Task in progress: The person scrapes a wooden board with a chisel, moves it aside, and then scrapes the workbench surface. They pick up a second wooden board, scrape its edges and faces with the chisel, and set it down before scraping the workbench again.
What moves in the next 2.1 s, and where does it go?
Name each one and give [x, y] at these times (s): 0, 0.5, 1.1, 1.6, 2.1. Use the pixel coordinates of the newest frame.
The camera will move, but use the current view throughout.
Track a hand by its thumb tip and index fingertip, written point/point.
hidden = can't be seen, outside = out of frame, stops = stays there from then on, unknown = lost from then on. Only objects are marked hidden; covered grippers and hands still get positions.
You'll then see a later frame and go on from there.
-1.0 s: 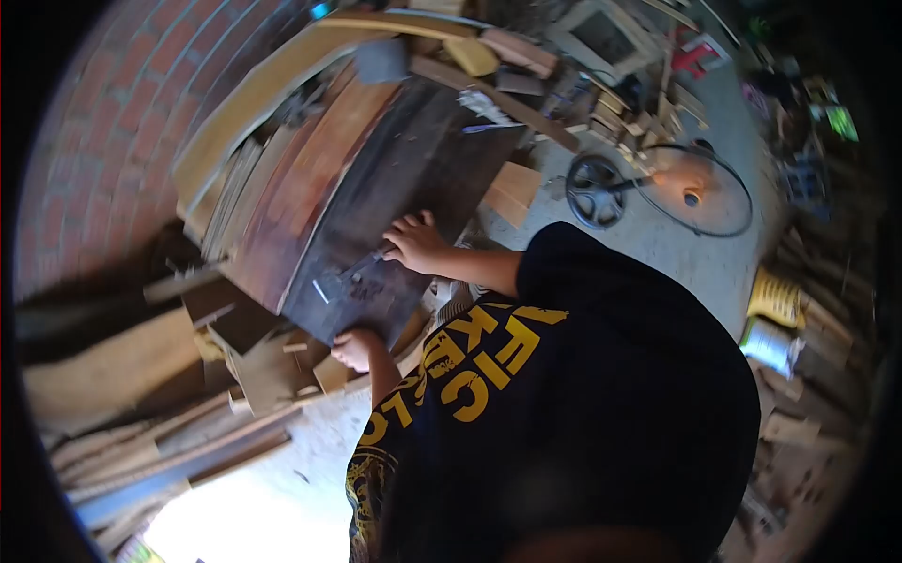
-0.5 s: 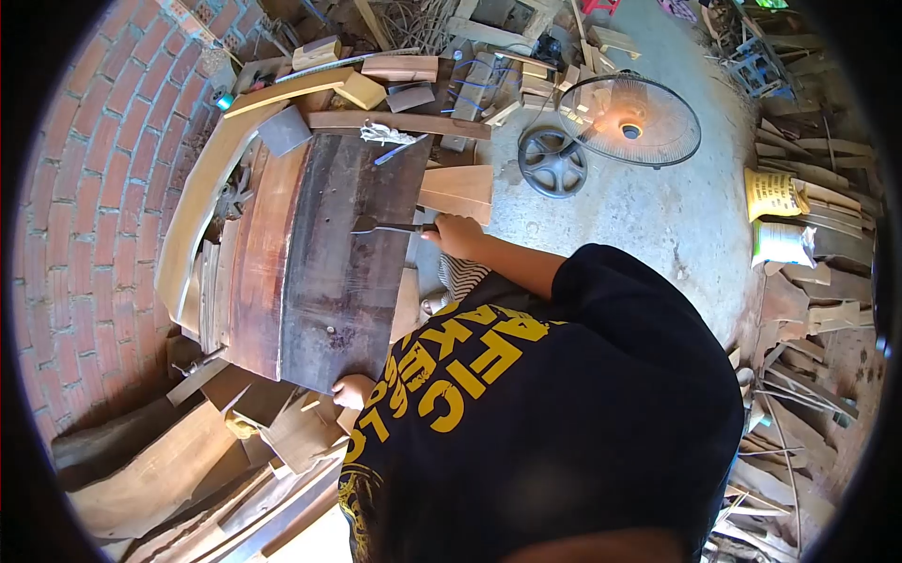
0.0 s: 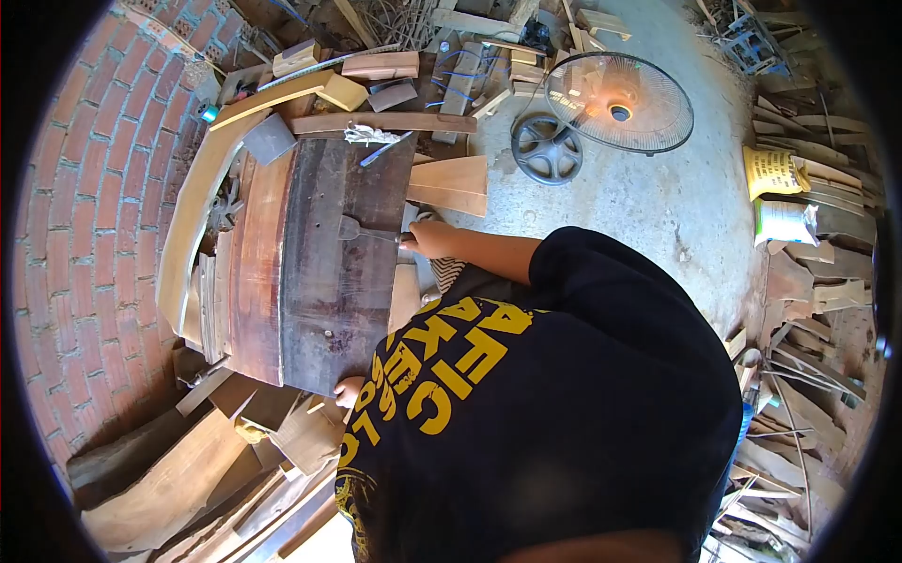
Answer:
wide-bladed metal chisel: [378, 234] [366, 222] [360, 215] stops
left hand: [337, 331]/[329, 361] [335, 304]/[319, 339] [329, 271]/[305, 311] [323, 310]/[302, 355] [335, 322]/[306, 372]
right hand: [400, 246]/[414, 235] [389, 230]/[406, 220] [388, 229]/[398, 213] stops

